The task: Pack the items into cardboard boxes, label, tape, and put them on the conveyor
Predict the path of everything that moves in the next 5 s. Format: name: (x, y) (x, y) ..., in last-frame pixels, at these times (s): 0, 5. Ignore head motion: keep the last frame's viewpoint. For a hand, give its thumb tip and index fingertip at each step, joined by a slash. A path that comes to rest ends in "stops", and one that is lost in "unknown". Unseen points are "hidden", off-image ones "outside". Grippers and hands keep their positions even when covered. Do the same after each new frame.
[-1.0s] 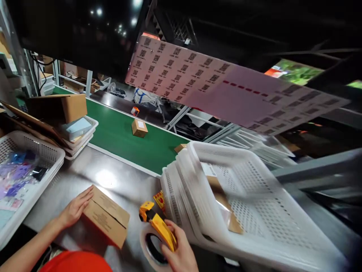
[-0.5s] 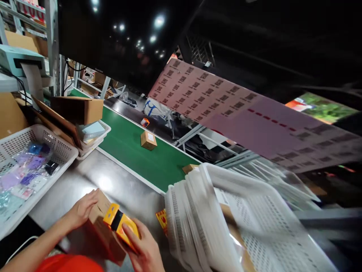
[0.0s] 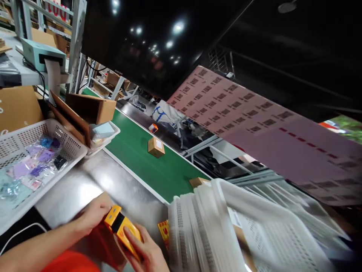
bunch of small bagged items: (34, 166) (47, 156)
left hand: (116, 206)/(109, 215) (31, 165)/(40, 159)
right hand: (130, 252)/(121, 229) (72, 149)/(72, 144)

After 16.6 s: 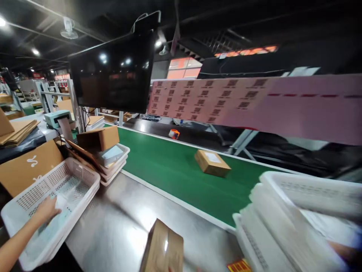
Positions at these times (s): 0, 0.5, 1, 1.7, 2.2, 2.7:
white shipping label: (57, 209) (73, 195) (139, 240) outside outside outside
left hand: (60, 208)/(57, 202) (69, 190)/(68, 193) (131, 241)/(129, 232) (144, 258)/(139, 263) (142, 264)/(141, 269) (143, 266)/(140, 271)

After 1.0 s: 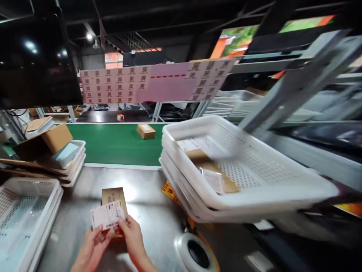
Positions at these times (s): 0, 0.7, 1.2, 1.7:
white shipping label: (107, 215) (110, 242) (112, 243) (111, 255)
left hand: (101, 222)/(99, 215) (110, 226)/(110, 233) (111, 232)/(112, 236) (111, 233)/(112, 238)

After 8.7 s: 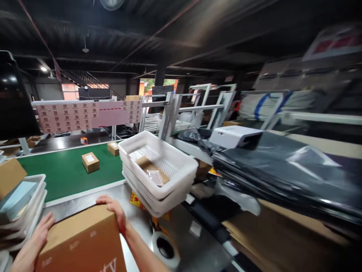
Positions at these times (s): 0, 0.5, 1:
yellow tape dispenser: (164, 244) (147, 241) (116, 245)
larger cardboard box: (82, 243) (85, 271) outside
left hand: (43, 232)/(53, 222) outside/(61, 271) outside/(63, 269)
right hand: (107, 211)/(97, 208) (152, 243)/(148, 236) (134, 241)/(133, 222)

